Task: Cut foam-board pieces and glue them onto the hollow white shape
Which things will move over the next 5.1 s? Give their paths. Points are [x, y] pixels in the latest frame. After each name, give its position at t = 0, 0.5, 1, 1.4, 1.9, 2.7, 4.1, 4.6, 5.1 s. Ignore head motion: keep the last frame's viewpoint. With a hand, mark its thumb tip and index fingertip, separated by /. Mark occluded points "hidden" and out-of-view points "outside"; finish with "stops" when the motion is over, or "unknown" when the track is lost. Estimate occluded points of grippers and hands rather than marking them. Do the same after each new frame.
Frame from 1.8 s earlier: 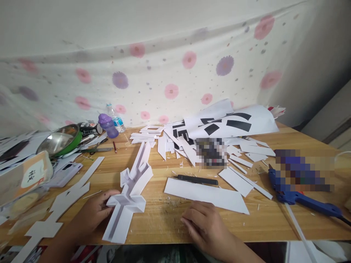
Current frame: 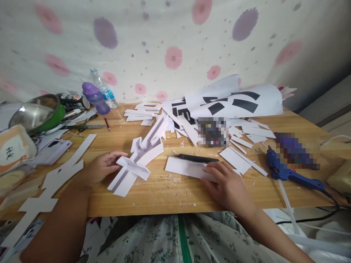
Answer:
hollow white foam-board shape: [139, 156] [140, 158] [141, 158] [141, 154] [138, 157] [130, 158] [141, 161] stops
long white foam-board strip: [199, 169] [199, 171] [200, 179] [196, 176] [178, 187] [167, 199] [151, 215] [116, 233] [95, 234]
left hand: [123, 165]/[126, 156] [124, 166]/[128, 157] [123, 166]/[128, 160] [123, 164]/[128, 157] [122, 164]/[127, 158] [113, 162]/[117, 161] unknown
right hand: [204, 178]/[202, 173] [205, 181]/[203, 169] [206, 188]/[199, 169] [198, 178]/[197, 168] [187, 183]/[184, 180] [179, 189]/[177, 188] [190, 185]/[180, 187] [151, 197]/[144, 191] [149, 204]/[142, 201]

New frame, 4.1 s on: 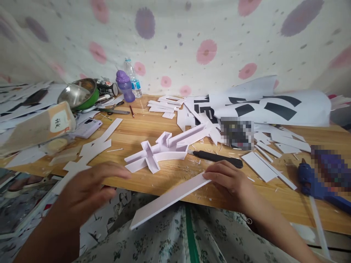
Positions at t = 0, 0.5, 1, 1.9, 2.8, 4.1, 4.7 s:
long white foam-board strip: [174, 196] [144, 202] [126, 201] [117, 202] [116, 198] [107, 205] [125, 224]
right hand: [212, 179]/[202, 179] [174, 181]/[169, 174] [170, 187]/[163, 183] [170, 190]/[163, 187] [170, 188]/[162, 176] [170, 186]/[161, 183] [174, 193]/[166, 176]

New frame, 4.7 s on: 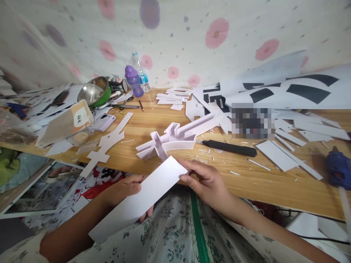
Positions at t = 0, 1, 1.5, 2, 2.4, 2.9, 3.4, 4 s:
long white foam-board strip: [140, 200] [182, 183] [203, 174] [205, 173] [206, 174] [210, 177] [219, 186] [195, 178]
black utility knife: [228, 148] [236, 138] [245, 187] [243, 177] [242, 175] [245, 172] [248, 168] [259, 165]
left hand: [146, 186]/[160, 190] [192, 166]/[208, 163] [216, 190]/[210, 158] [218, 192]/[209, 158] [220, 194]/[210, 160] [219, 196]/[213, 162] [227, 207]/[222, 166] [210, 187]/[208, 160]
right hand: [183, 176]/[175, 160] [236, 145]/[233, 139] [251, 204]/[229, 182] [245, 192]/[229, 173] [245, 189]/[229, 172] [246, 184]/[232, 170] [246, 176]/[235, 168] [245, 171]/[234, 164]

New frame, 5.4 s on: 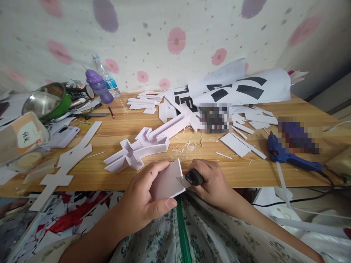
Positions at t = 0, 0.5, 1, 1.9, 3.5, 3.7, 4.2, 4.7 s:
long white foam-board strip: [167, 183] [171, 184] [176, 187] [162, 185] [120, 181] stops
black utility knife: [192, 178] [193, 171] [195, 166] [181, 163] [185, 159] [185, 160] [183, 161] [153, 178]
left hand: [173, 198]/[170, 164] [177, 201]/[173, 165] [186, 210]/[182, 167] [161, 197]/[168, 177] [113, 192]/[119, 178] [113, 194]/[121, 180] [113, 193]/[123, 178] [112, 194]/[120, 183]
right hand: [190, 176]/[188, 177] [195, 174]/[192, 174] [196, 168]/[195, 170] [168, 177]/[170, 173] [185, 162]/[183, 156] [184, 163]/[183, 157] [181, 166]/[178, 157] [158, 188]/[151, 166]

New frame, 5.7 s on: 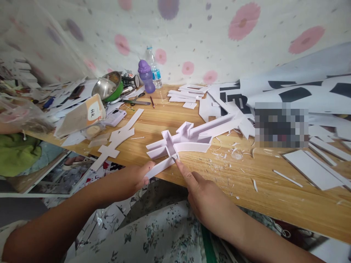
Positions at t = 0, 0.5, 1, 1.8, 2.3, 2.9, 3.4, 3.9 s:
long white foam-board strip: [157, 169] [156, 169] [157, 169] [156, 172] [157, 185] [168, 193] [175, 197] [210, 218]
black utility knife: [177, 161] [176, 161] [177, 161] [175, 165] [188, 176] [216, 183] [247, 160] [322, 185]
left hand: [151, 180]/[163, 165] [153, 179]/[160, 169] [151, 180]/[157, 170] [151, 183]/[160, 174] [154, 195]/[158, 196] [174, 199]/[176, 202] [194, 197]/[194, 173] [216, 221]/[210, 211]
right hand: [195, 193]/[177, 161] [194, 194]/[177, 161] [193, 195]/[176, 161] [196, 198]/[177, 164] [216, 210]/[194, 175] [250, 228]/[221, 188] [259, 174]/[244, 153] [265, 188]/[256, 200]

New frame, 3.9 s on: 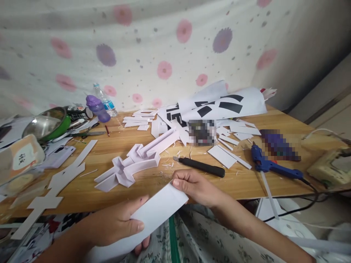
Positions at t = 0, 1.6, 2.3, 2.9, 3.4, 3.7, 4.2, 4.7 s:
long white foam-board strip: [141, 221] [80, 158] stops
black utility knife: [201, 166] [201, 166] [188, 161] [186, 181] [186, 183] [187, 182] [191, 177] [194, 164]
small white foam-board piece: hidden [180, 160] [172, 168] [172, 169] [174, 173] [175, 173] [177, 181] [178, 183]
right hand: [172, 180]/[178, 191] [186, 162]/[191, 164] [192, 165]/[189, 157] [186, 190]/[185, 180] [185, 194]/[185, 181] [186, 193]/[186, 180] [189, 187]/[188, 176] [191, 169]/[194, 165]

